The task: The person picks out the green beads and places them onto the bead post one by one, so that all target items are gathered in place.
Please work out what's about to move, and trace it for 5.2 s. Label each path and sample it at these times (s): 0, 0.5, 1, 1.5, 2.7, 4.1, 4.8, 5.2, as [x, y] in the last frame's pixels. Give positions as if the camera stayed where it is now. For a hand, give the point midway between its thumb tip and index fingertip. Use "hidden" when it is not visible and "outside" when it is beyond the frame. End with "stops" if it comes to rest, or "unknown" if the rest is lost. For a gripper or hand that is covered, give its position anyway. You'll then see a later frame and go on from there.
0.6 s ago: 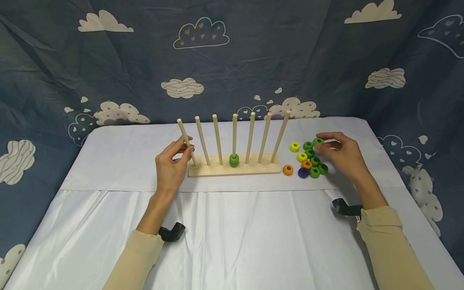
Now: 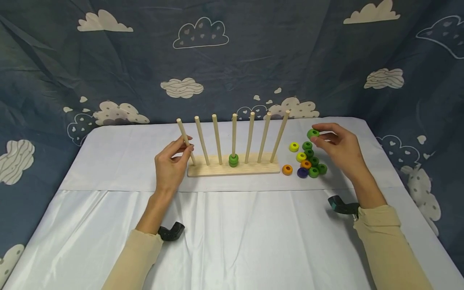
green wooden bead: [313, 134] [310, 130] [306, 128] [295, 129] [261, 122] [241, 115] [235, 114] [234, 131]
right hand: [318, 133] [315, 128] [312, 126] [302, 128] [270, 125] [249, 118] [243, 118] [243, 120]

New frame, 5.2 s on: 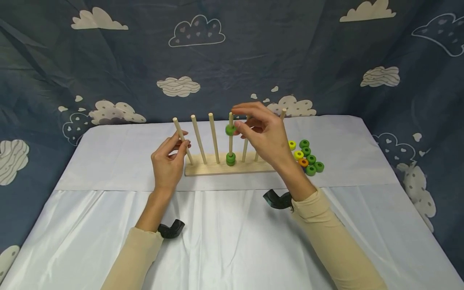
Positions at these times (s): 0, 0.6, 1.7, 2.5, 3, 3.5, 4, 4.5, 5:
green wooden bead: [231, 130] [230, 152] stops
right hand: [240, 118] [253, 121] [279, 129] [300, 132] [303, 138] [308, 141] [316, 145] [323, 151] [328, 157]

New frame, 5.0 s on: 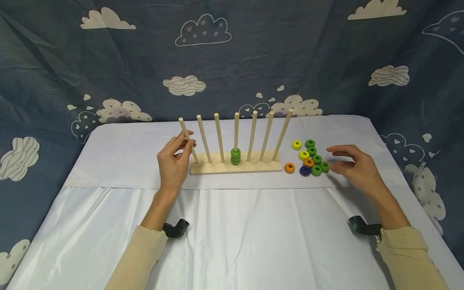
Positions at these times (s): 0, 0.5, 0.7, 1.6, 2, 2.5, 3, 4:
green wooden bead: [325, 167] [325, 167] [325, 167] [325, 158] [322, 154] [318, 147] [309, 145] [298, 142]
right hand: [335, 158] [328, 167] [327, 167] [328, 155] [325, 153] [322, 147] [313, 144] [304, 143]

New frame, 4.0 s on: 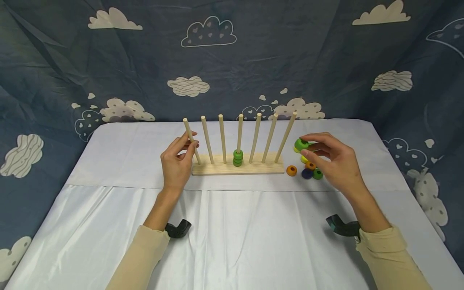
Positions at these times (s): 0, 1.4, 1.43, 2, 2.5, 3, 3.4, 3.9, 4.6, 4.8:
green wooden bead: [302, 144] [276, 139] [275, 139] [264, 136] [253, 129] [248, 120] [244, 115] [241, 117] [239, 149] [239, 149]
right hand: [308, 145] [284, 141] [283, 141] [271, 138] [261, 132] [255, 124] [251, 118] [249, 120] [266, 127] [273, 129]

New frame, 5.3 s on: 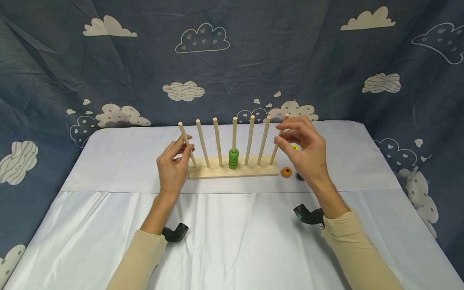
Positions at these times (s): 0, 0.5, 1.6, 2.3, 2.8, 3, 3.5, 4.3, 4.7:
right hand: [283, 134] [292, 138] [306, 144] [315, 148] [318, 156] [319, 158] [319, 162] [316, 162] [317, 158]

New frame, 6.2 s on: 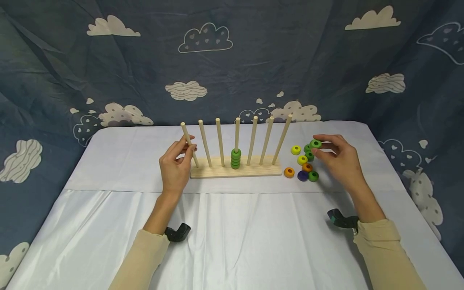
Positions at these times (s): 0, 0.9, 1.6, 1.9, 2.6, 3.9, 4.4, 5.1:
green wooden bead: [315, 144] [306, 140] [298, 139] [294, 139] [284, 139] [262, 136] [253, 132] [244, 121]
right hand: [319, 143] [311, 139] [305, 138] [301, 138] [291, 140] [269, 138] [261, 135] [251, 125]

